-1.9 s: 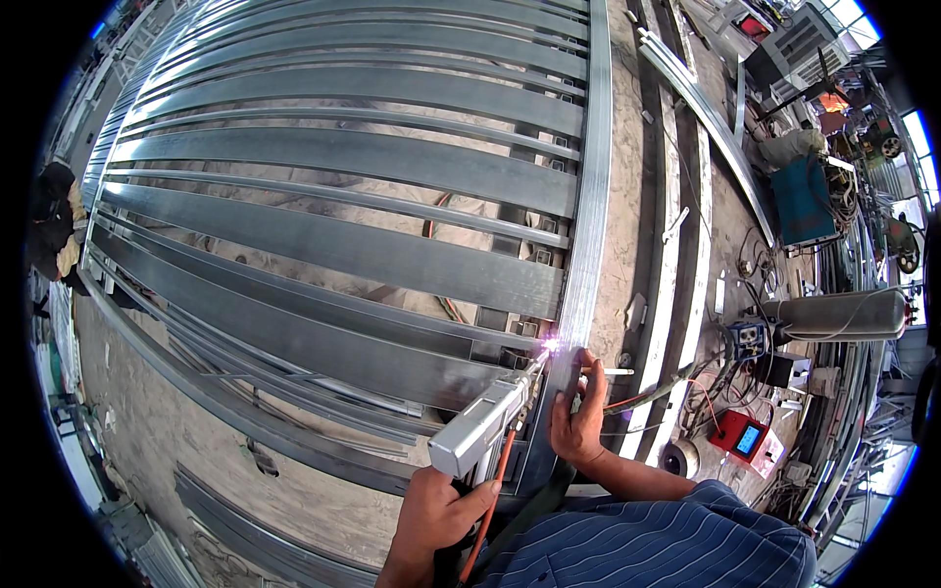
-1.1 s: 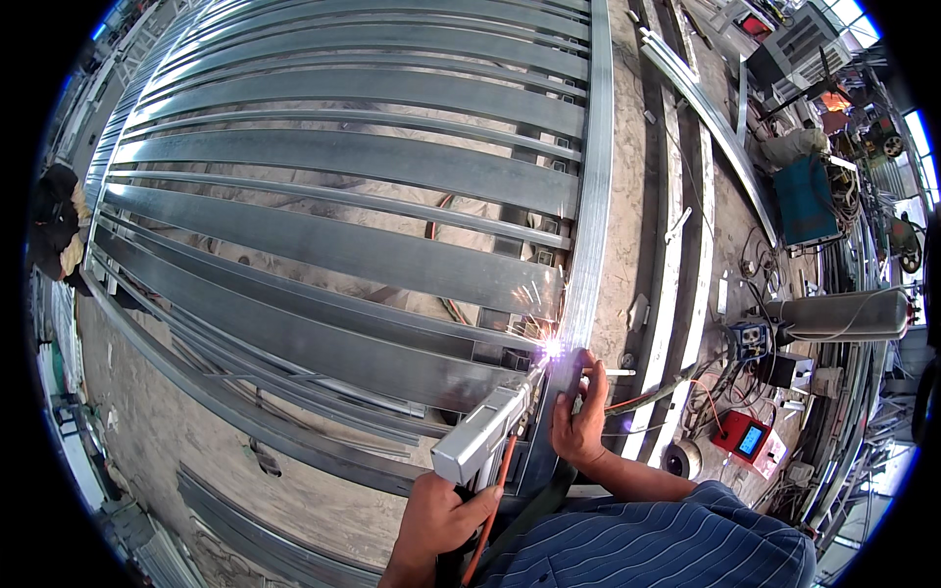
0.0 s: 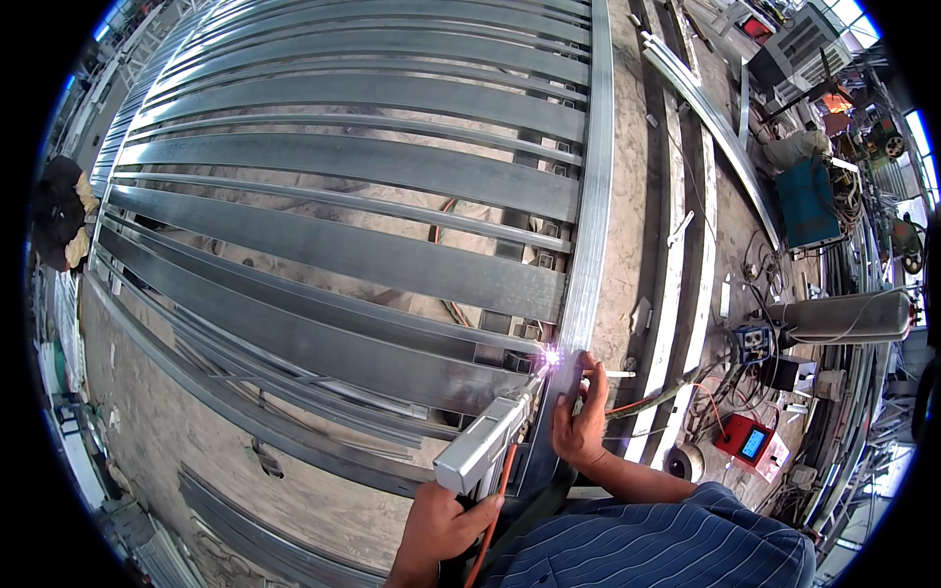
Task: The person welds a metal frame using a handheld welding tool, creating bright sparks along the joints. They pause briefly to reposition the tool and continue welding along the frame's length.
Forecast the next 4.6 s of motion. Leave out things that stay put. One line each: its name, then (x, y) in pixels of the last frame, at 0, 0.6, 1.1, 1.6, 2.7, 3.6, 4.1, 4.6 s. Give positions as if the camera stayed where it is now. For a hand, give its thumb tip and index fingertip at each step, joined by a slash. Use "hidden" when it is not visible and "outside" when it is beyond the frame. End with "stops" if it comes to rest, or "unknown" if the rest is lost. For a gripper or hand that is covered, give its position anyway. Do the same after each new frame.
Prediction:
silver handheld laser welding gun: (484, 442) (484, 442) (494, 449) (414, 479) (431, 505) (462, 501) (471, 500) (472, 500)
white cigarette: (612, 373) (612, 373) (614, 372) (609, 370) (382, 287) (375, 293) stops
left hand: (501, 498)/(488, 471) (502, 499)/(486, 468) (510, 500)/(497, 478) (454, 550)/(413, 489) (450, 558)/(443, 518) (482, 553)/(477, 516) (489, 551)/(483, 517) (489, 549)/(485, 520)
right hand: (568, 399)/(600, 362) (566, 399)/(599, 361) (566, 399)/(598, 361) (563, 398)/(601, 359) (407, 392)/(367, 294) (403, 391)/(362, 301) stops

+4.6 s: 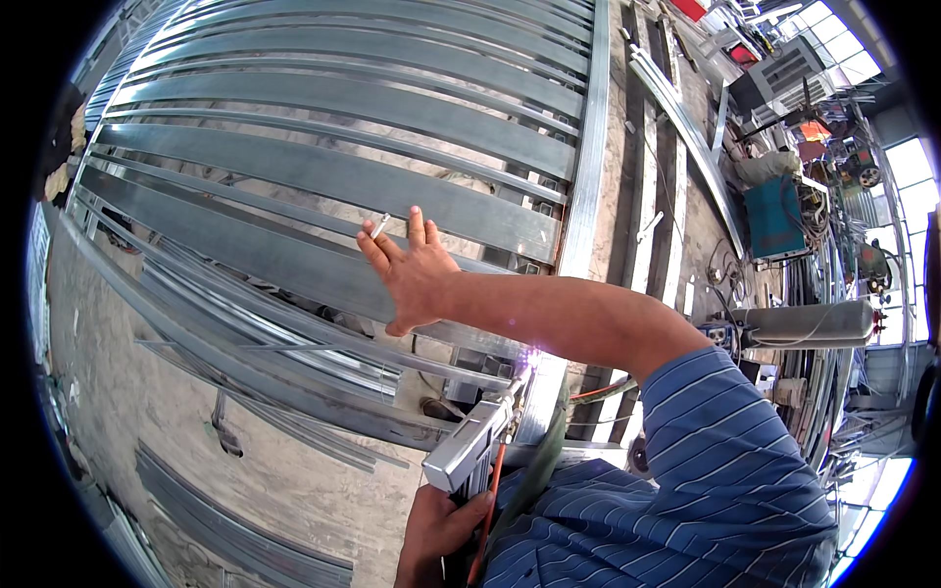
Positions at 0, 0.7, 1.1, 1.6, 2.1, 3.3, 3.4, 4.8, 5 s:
silver handheld laser welding gun: (470, 442) (468, 443) (466, 445) (467, 446) (472, 452) (466, 381) (469, 381) (477, 391) (476, 392)
white cigarette: (379, 226) (379, 226) (379, 226) (382, 222) (385, 218) (614, 395) stops
left hand: (492, 497)/(484, 467) (490, 498)/(482, 471) (488, 499)/(479, 471) (491, 500)/(482, 472) (492, 510)/(482, 473) (479, 446)/(472, 401) (483, 446)/(475, 402) (499, 448)/(494, 421) (497, 449)/(494, 423)

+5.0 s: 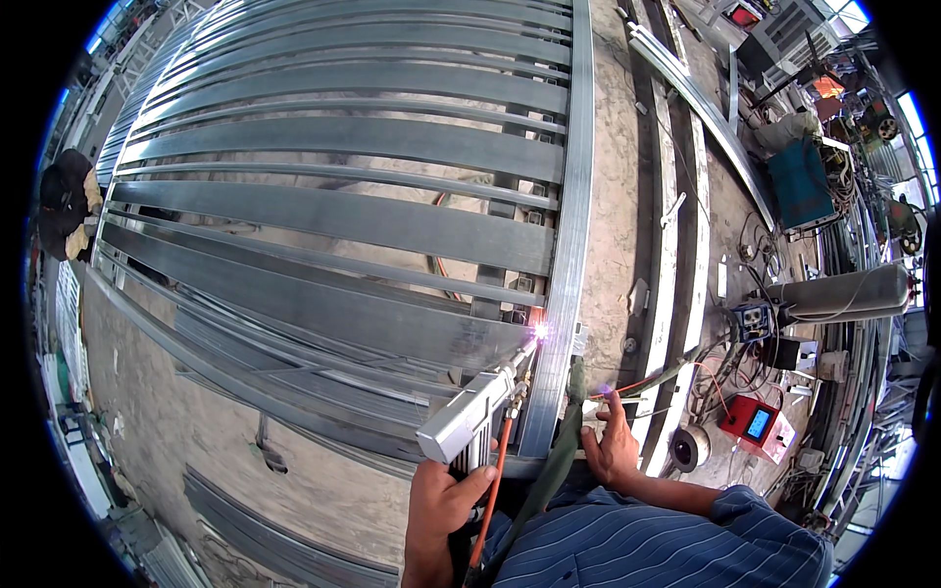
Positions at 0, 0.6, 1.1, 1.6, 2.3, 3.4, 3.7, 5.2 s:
silver handheld laser welding gun: (469, 413) (474, 419) (473, 423) (473, 428) (480, 434) (480, 443) (480, 446) (477, 453)
left hand: (490, 468)/(488, 442) (496, 474)/(490, 442) (490, 481)/(487, 448) (497, 481)/(488, 451) (500, 488)/(487, 460) (501, 493)/(489, 470) (501, 496)/(487, 475) (499, 505)/(484, 480)

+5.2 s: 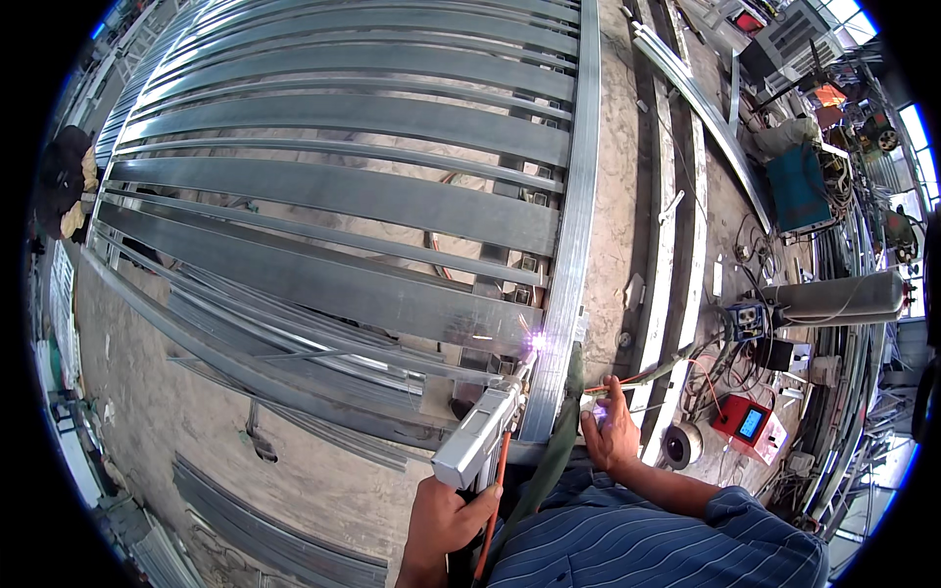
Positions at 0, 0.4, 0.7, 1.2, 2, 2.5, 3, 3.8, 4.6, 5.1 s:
silver handheld laser welding gun: (478, 435) (476, 439) (477, 441) (478, 444) (477, 452) (478, 457) (480, 454) (454, 493) (457, 386) (465, 379)
left hand: (500, 490)/(484, 464) (500, 492)/(485, 470) (500, 495)/(483, 472) (500, 498)/(482, 474) (500, 505)/(484, 484) (502, 510)/(490, 495) (502, 508)/(489, 493) (474, 552)/(461, 502) (473, 450)/(469, 408) (484, 440)/(479, 405)

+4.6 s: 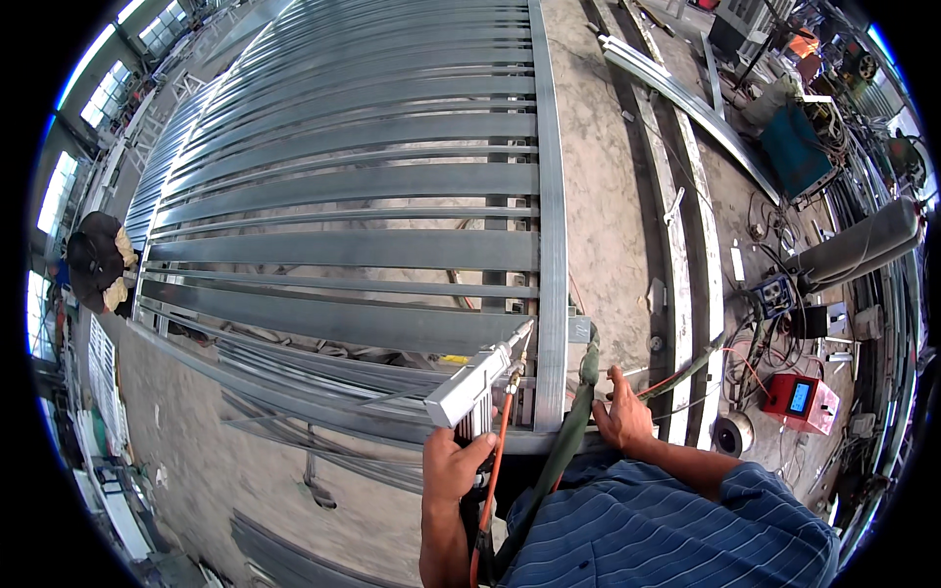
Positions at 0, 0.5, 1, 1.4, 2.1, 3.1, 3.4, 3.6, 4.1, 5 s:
silver handheld laser welding gun: (469, 387) (476, 381) (481, 383) (481, 384) (487, 394) (500, 400) (503, 400) (504, 402) (503, 406) (502, 411)
left hand: (488, 440)/(482, 405) (497, 430)/(491, 402) (499, 433)/(496, 406) (500, 435)/(493, 401) (507, 442)/(500, 411) (526, 442)/(512, 426) (527, 442)/(514, 431) (529, 443)/(515, 433) (529, 448)/(511, 431) (529, 453)/(513, 441)

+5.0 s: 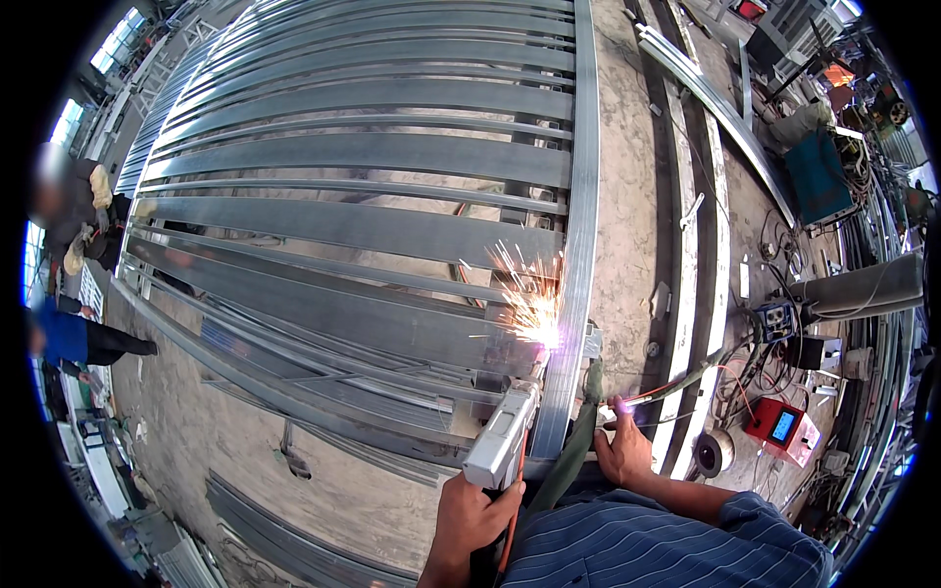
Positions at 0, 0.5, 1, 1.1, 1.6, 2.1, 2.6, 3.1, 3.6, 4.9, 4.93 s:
silver handheld laser welding gun: (500, 437) (500, 439) (499, 443) (499, 443) (498, 447) (498, 449) (501, 452) (512, 454) (501, 457) (497, 464) (498, 464)
left hand: (525, 485)/(508, 469) (524, 487)/(509, 470) (522, 490)/(507, 474) (522, 491)/(507, 475) (522, 493)/(508, 481) (522, 496)/(507, 487) (524, 496)/(511, 488) (526, 501)/(515, 479) (521, 505)/(511, 492) (516, 513)/(507, 498) (515, 513)/(507, 499)

